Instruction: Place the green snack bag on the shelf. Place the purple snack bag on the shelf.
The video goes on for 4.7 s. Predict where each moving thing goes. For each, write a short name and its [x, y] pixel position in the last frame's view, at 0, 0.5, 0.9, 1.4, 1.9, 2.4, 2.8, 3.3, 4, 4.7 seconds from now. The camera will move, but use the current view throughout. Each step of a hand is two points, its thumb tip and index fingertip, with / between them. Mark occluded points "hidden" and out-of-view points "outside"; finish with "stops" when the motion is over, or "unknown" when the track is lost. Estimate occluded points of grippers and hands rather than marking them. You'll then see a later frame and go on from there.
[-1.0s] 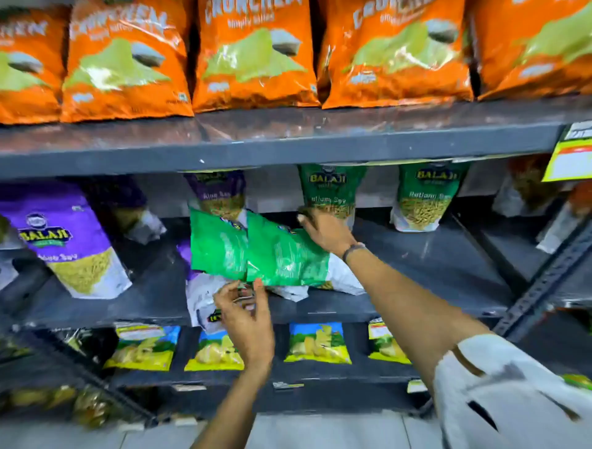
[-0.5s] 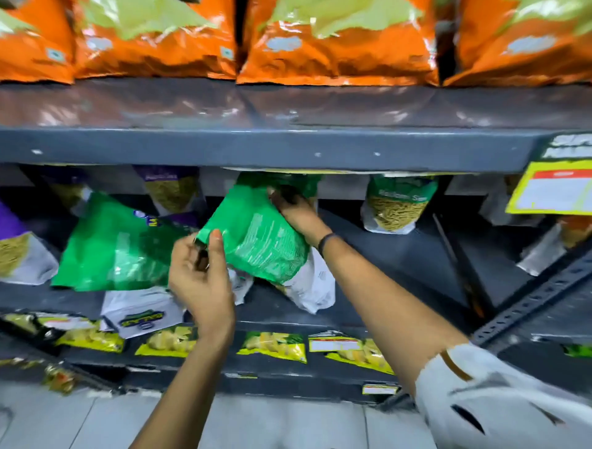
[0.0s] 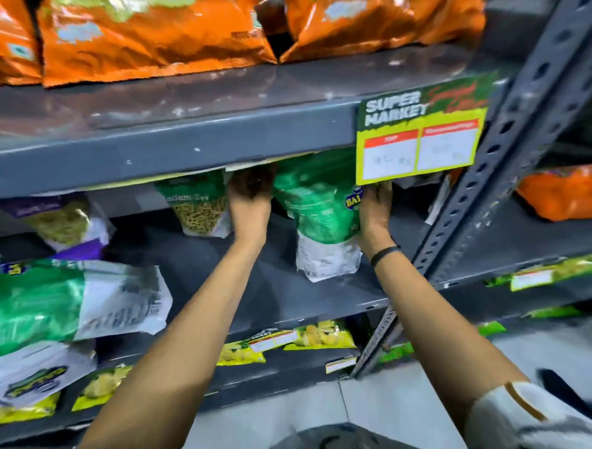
green Balaji Ratlami Sev bag: [324, 213] [319, 211] [330, 215] [326, 210] [359, 220] stops
green Balaji Ratlami Sev bag: [67, 301] [67, 301] [67, 301] [67, 301] [36, 304] [166, 247] [199, 239] [203, 242] [186, 245] [186, 245]
purple Balaji Aloo Sev bag: [39, 370] [39, 370] [39, 370] [39, 370] [39, 370] [39, 370] [39, 370] [39, 370] [39, 370] outside
left hand: [270, 172]/[265, 167] [279, 214]/[301, 211] [284, 199]/[289, 202] [275, 238]/[283, 237] [117, 316]/[104, 317] [138, 285]/[134, 272] [159, 255]/[189, 253] [159, 230]/[179, 225] [38, 272]/[40, 257] outside
right hand: [364, 179]/[367, 173] [348, 237]/[347, 237] [364, 257]/[360, 255] [367, 232]/[358, 233] [118, 246]/[122, 251] [195, 259]/[199, 250] [218, 275]/[240, 271] [241, 276]/[239, 272] [158, 295]/[147, 296] outside/[18, 262]

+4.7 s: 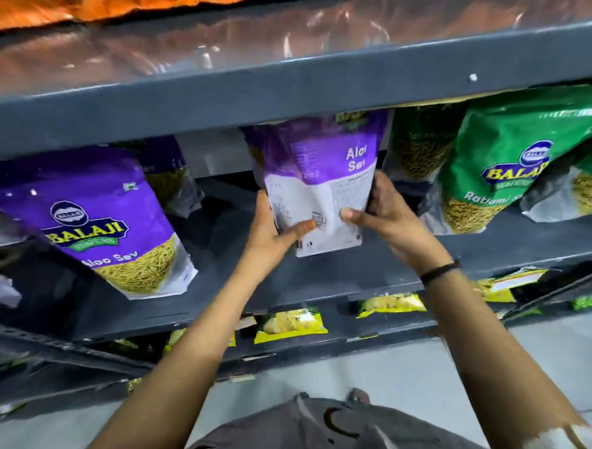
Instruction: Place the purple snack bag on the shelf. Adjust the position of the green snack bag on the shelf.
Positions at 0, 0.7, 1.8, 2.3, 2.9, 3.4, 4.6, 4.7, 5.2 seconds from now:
green Balaji Ratlami Sev bag: [504, 167] [504, 167] [504, 167] [504, 167] [504, 167] [504, 167] [488, 159] [487, 165] [482, 177]
purple Balaji Aloo Sev bag: [319, 178] [310, 191] [294, 190] [294, 190] [294, 190] [305, 188] [263, 203] stops
purple Balaji Aloo Sev bag: [100, 225] [100, 225] [100, 225] [116, 218] [237, 267] stops
left hand: [315, 227]/[288, 191] [277, 220]/[290, 221] [217, 277]/[215, 266] [98, 259]/[124, 250] [208, 311]/[205, 292] [297, 265]/[274, 223] [459, 201]/[427, 194] [460, 209]/[428, 200] [444, 225]/[423, 221]
right hand: [341, 217]/[348, 182] [335, 226]/[340, 215] [321, 269]/[329, 251] [148, 292]/[187, 242] [287, 274]/[309, 267] [309, 267]/[329, 234] [516, 189]/[482, 187] [512, 193]/[481, 189] [524, 208]/[501, 204]

